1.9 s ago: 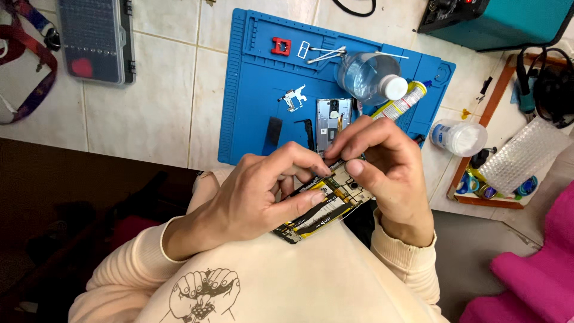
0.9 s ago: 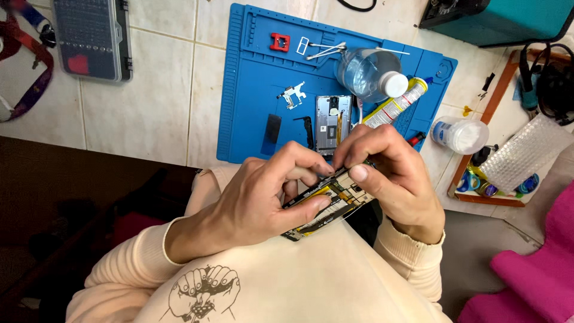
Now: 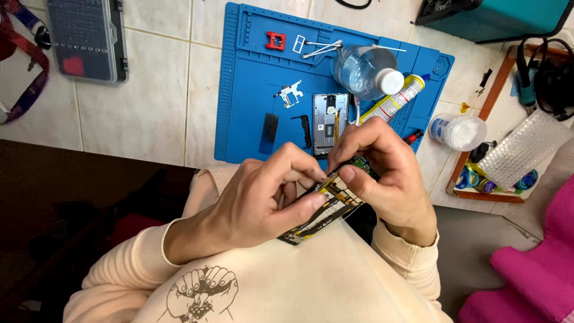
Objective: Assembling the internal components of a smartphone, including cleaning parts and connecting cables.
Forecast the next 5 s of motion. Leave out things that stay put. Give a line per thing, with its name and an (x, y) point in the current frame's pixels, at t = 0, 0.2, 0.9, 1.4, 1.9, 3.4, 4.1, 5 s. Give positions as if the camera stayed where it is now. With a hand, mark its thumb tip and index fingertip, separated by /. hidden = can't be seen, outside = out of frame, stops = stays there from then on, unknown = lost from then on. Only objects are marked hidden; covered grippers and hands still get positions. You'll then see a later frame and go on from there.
opened smartphone body with yellow-edged battery: hidden hidden (319, 203) (316, 193) hidden (278, 145) (259, 128) (253, 123)
left hand: (321, 197)/(317, 176) (317, 192)/(314, 174) (318, 193)/(316, 180) (312, 187)/(318, 177) (314, 183)/(309, 173) (265, 129)/(261, 119) (244, 114)/(242, 112) (243, 115)/(237, 114)
right hand: (341, 167)/(344, 158) (337, 172)/(339, 164) (332, 169)/(336, 167) (334, 165)/(338, 164) (331, 167)/(340, 162) (308, 135)/(307, 128) (289, 135)/(292, 115) (272, 140)/(282, 114)

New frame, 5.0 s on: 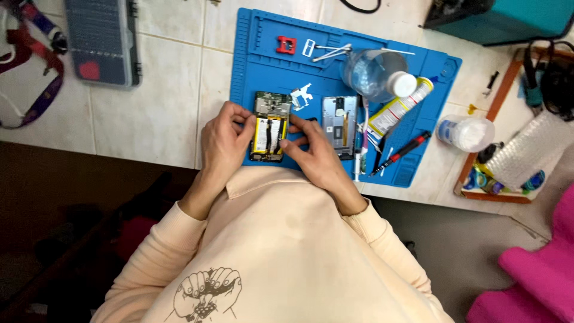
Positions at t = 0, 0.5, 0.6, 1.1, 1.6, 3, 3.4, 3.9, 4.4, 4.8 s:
opened smartphone body with yellow-edged battery: (270, 127) (285, 130) stops
purple and white toothbrush: (365, 129) (365, 129) (367, 127) (377, 134) (362, 149) (346, 173) (345, 176) (347, 151) (334, 143) (336, 140)
thin small metal phone button strip: hidden hidden (263, 133) (300, 136) hidden (309, 162) (309, 161) (316, 162) hidden hidden
left hand: (253, 118)/(246, 117) (260, 131)/(257, 127) (273, 139)/(273, 132) (294, 146)/(294, 143) (304, 153)/(306, 150) (313, 184)/(308, 146) (314, 185)/(310, 145) (321, 176)/(316, 146) (325, 172)/(313, 148) (324, 159)/(310, 147)
right hand: (282, 143)/(291, 117) (371, 131)/(373, 143) (368, 135)/(380, 140) (377, 146)/(380, 149) (363, 165)/(361, 159) (360, 177)/(342, 176) (353, 179)/(348, 184) (314, 171)/(320, 166) (310, 170)/(315, 172) (308, 171)/(314, 170)

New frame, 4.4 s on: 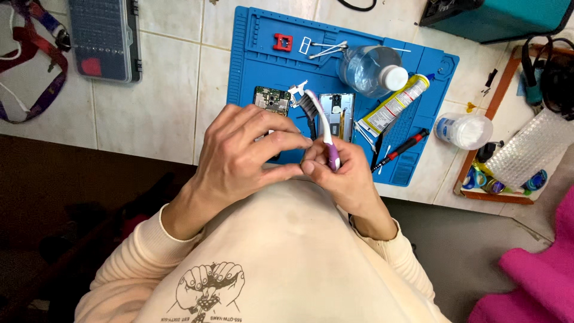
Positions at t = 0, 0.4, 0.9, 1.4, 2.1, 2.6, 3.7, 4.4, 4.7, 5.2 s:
purple and white toothbrush: (327, 136) (329, 134) (332, 133) (335, 137) (337, 173) (392, 142) (433, 146) stops
thin small metal phone button strip: hidden hidden hidden hidden (300, 153) (302, 143) hidden (313, 149) stops
white cotton swab: (365, 134) (365, 134) (365, 134) (365, 134) (365, 134) hidden (366, 134) (340, 153) (342, 153) (345, 151)
left hand: (316, 163)/(304, 140) (316, 150)/(302, 138) (312, 173)/(306, 143) (312, 144)/(304, 139) (310, 165)/(300, 138) (309, 155)/(300, 129) (290, 142)/(311, 140) (304, 143)/(325, 148) (301, 140)/(324, 143) (301, 140)/(323, 143)
right hand: (304, 164)/(310, 167) (302, 164)/(309, 164) (309, 169)/(312, 167) (302, 161)/(306, 160) (351, 170)/(350, 182) (389, 147)/(389, 152) (365, 140)/(371, 140) (332, 150)/(332, 146) (335, 150)/(335, 146) (339, 147)/(339, 143)

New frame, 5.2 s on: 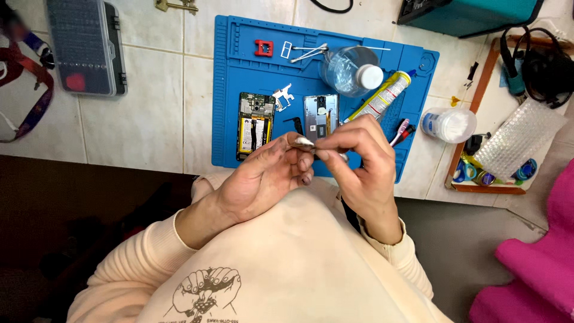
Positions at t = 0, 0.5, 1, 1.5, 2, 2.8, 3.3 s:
purple and white toothbrush: (396, 136) (396, 136) (396, 136) (396, 136) (397, 148) (329, 204) (321, 194)
thin small metal phone button strip: (294, 147) (294, 147) (277, 139) (262, 131) (282, 141) hidden hidden
white cotton swab: (321, 149) (318, 150) (329, 131) (298, 109) stops
left hand: (283, 141)/(307, 143) (284, 141)/(305, 144) (262, 130)/(286, 128) (252, 124)/(276, 119) (272, 135)/(299, 133) (277, 164)/(306, 162) (277, 166)/(305, 162)
right hand: (319, 146)/(319, 142) (314, 148)/(313, 145) (323, 134)/(330, 128) (341, 132)/(348, 125) (383, 150)/(392, 157) (333, 169)/(338, 171) (331, 169)/(336, 170)

